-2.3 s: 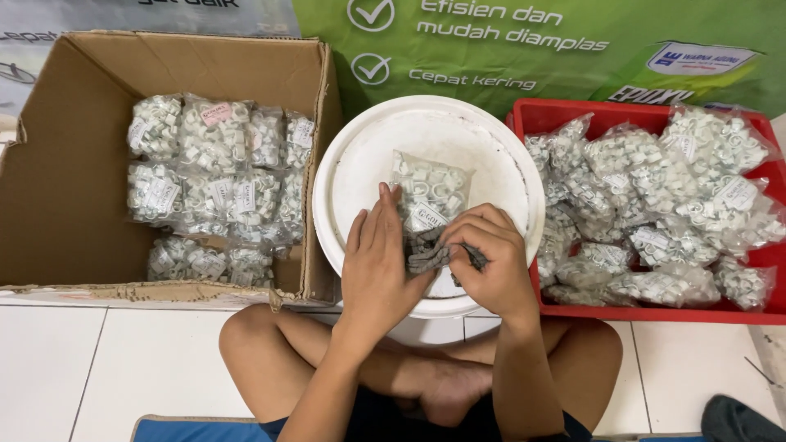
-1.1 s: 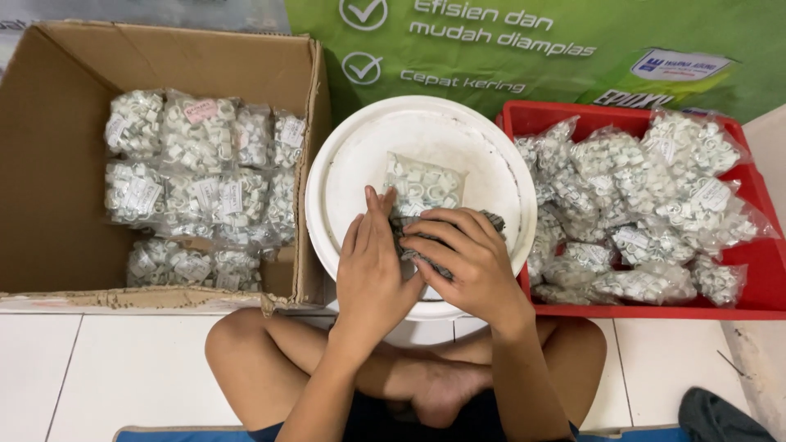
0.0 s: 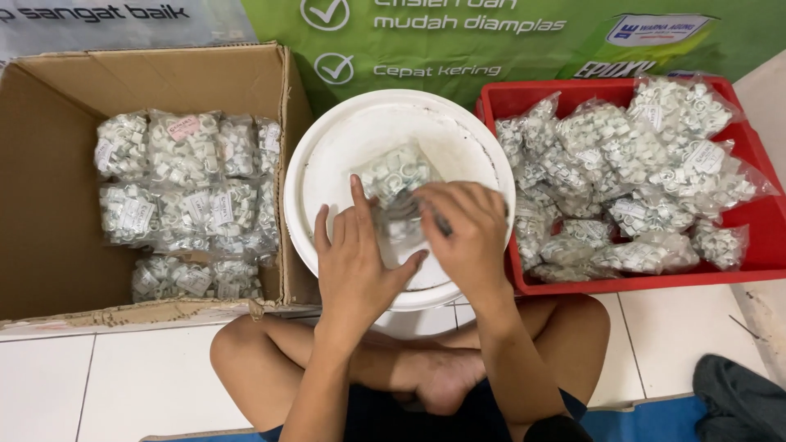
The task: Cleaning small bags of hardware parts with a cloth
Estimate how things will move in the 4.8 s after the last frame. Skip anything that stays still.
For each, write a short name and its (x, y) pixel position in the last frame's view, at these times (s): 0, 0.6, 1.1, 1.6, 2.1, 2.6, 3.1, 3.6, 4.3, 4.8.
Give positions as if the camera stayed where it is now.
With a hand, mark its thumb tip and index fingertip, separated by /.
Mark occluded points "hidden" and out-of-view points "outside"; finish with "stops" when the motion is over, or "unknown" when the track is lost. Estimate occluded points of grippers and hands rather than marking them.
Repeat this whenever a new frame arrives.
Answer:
gray checked cloth: (420, 211) (466, 193) (429, 162) (437, 149) (431, 191) (427, 225) (409, 187) (418, 222) (411, 199) (436, 175)
clear bag of white cable clips: (398, 194) (396, 190) (405, 200) (405, 197) (404, 201) (402, 198) (397, 210) (402, 203) (398, 210) (397, 206)
left hand: (418, 255)/(354, 178) (416, 233)/(399, 207) (418, 231)/(389, 180) (417, 229)/(389, 178) (417, 229)/(386, 177) (412, 238)/(378, 180) (411, 231)/(374, 181) (411, 236)/(376, 183) (413, 235)/(353, 181) (421, 234)/(340, 185)
right hand: (425, 204)/(415, 194) (481, 187)/(473, 175) (428, 164)/(421, 146) (437, 152)/(441, 118) (452, 194)/(431, 186) (419, 219)/(423, 227) (399, 208)/(390, 185) (404, 225)/(398, 229) (407, 223)/(394, 199) (430, 179)/(427, 154)

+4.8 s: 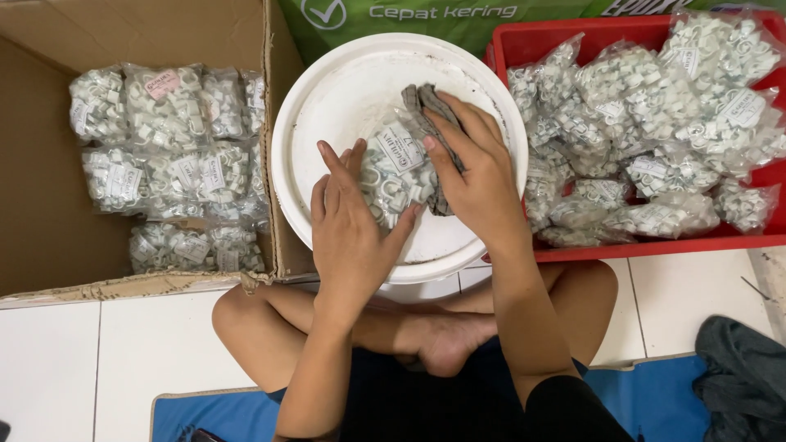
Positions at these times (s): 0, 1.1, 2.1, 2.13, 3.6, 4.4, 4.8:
gray checked cloth: (437, 135) (431, 144) (425, 142) (431, 140) (450, 126) (398, 154) (425, 112)
clear bag of white cable clips: (393, 172) (393, 174) (392, 177) (393, 181) (415, 175) (400, 167) (407, 166)
left hand: (421, 202)/(327, 149) (421, 203)/(340, 142) (421, 207)/(333, 143) (421, 209)/(333, 144) (450, 217)/(391, 138) (438, 207)/(397, 154) (443, 204)/(393, 133)
right hand: (430, 140)/(427, 111) (416, 150)/(424, 143) (414, 152)/(404, 117) (420, 148)/(411, 116) (436, 135)/(443, 94) (409, 181)/(398, 146) (421, 131)/(419, 89)

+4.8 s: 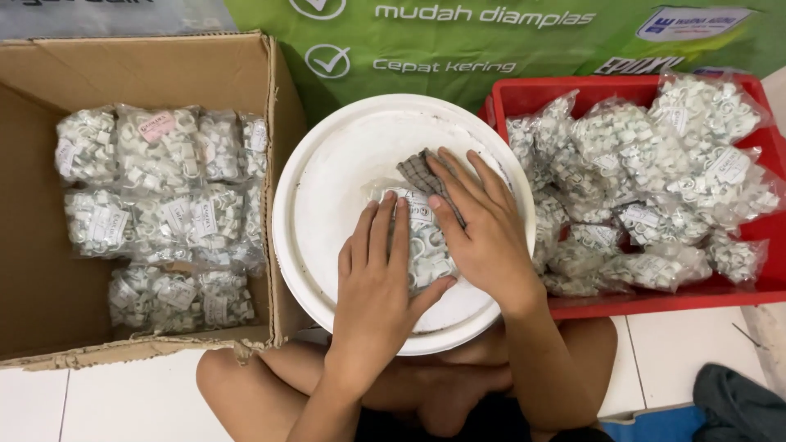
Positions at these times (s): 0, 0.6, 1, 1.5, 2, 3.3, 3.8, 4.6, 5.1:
gray checked cloth: (436, 182) (414, 244) (442, 197) (453, 199) (434, 205) (461, 188) (446, 202) (451, 203) (459, 183)
left hand: (454, 275)/(404, 203) (452, 283)/(407, 230) (457, 269)/(408, 196) (453, 267)/(410, 194) (453, 269)/(401, 186) (453, 270)/(406, 191) stops
right hand: (433, 202)/(429, 158) (423, 276)/(397, 242) (451, 208)/(443, 181) (458, 203)/(452, 189) (435, 226)/(429, 209) (461, 193)/(464, 189) (442, 216)/(443, 203) (453, 218)/(451, 199) (454, 194)/(463, 190)

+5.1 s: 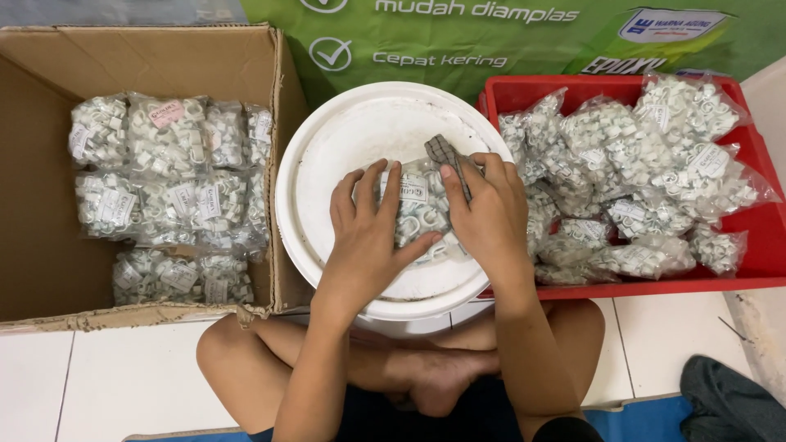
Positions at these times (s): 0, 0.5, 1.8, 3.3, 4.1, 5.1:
gray checked cloth: (450, 162) (442, 172) (435, 159) (461, 186) (451, 167) (441, 163)
clear bag of white cable clips: (415, 209) (421, 218) (427, 215) stops
left hand: (442, 239)/(397, 168) (448, 260)/(410, 171) stops
right hand: (445, 171)/(454, 170) (448, 181)/(443, 161) (438, 161)/(438, 160) (461, 189)/(466, 197) (451, 170)/(450, 159) (445, 167)/(438, 151)

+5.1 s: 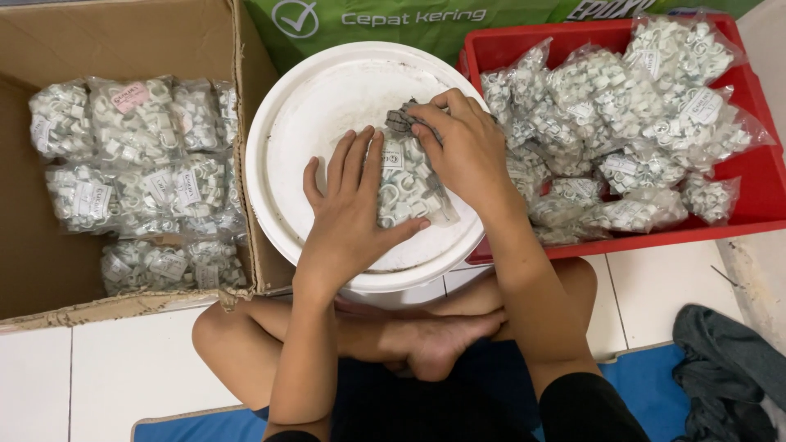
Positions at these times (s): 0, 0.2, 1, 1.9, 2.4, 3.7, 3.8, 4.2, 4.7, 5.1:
gray checked cloth: (414, 122) (425, 108) (417, 147) (431, 177) (429, 145) (483, 229) (490, 212) (400, 128) (414, 126) (460, 184)
clear bag of white cable clips: (403, 180) (403, 179) (403, 185) (395, 178) (403, 178) (381, 158) (373, 164) (379, 160) stops
left hand: (429, 217)/(381, 135) (429, 218)/(380, 135) (423, 219)/(378, 136) (422, 222)/(373, 135) (426, 221)/(381, 134) (410, 190)/(344, 126) (405, 194)/(337, 150) (370, 158)/(358, 122) (385, 163)/(368, 125) (391, 162)/(345, 136)
right hand: (418, 126)/(410, 109) (431, 114)/(424, 97) (412, 161)/(407, 148) (427, 194)/(441, 193) (416, 119)/(416, 120) (469, 204)/(462, 194) (479, 187)/(473, 170) (405, 139)/(398, 114) (403, 148)/(406, 110) (455, 198)/(452, 163)

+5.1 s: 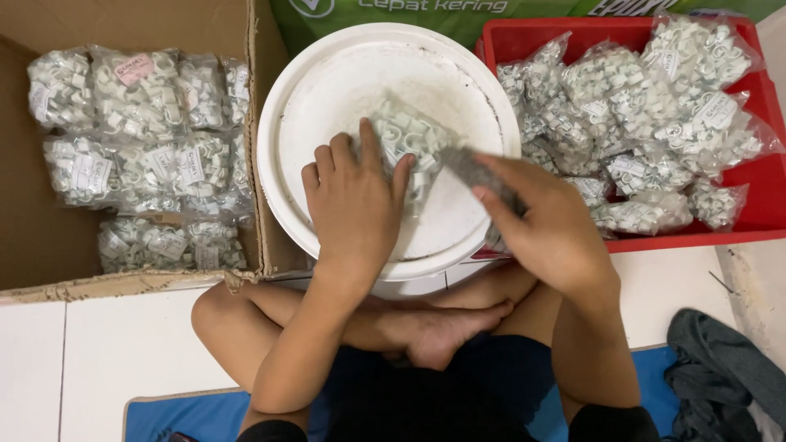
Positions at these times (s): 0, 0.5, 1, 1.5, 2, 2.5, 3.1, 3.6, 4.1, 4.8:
gray checked cloth: (481, 182) (428, 126) (448, 177) (438, 150) (483, 216) (412, 168) (421, 223) (512, 185) (515, 182) (453, 169)
clear bag of white cable clips: (399, 150) (412, 162) (414, 167) (408, 171) (418, 169) (405, 169) (412, 172) (408, 175) (448, 160) (415, 173)
left hand: (411, 154)/(364, 125) (418, 165)/(404, 123) (414, 167)/(401, 125) (413, 168)/(401, 124) (418, 187)/(395, 120) (406, 232)/(362, 122) (405, 258)/(372, 135) (406, 226)/(397, 214) (418, 156)/(414, 159) (388, 159)/(387, 127)
right hand: (476, 195)/(475, 160) (429, 149)/(428, 107) (429, 202)/(442, 163) (428, 182)/(433, 132) (492, 212)/(483, 167) (384, 214)/(370, 167) (419, 250)/(378, 253) (543, 180)/(541, 148) (542, 178)/(544, 145) (443, 197)/(456, 138)

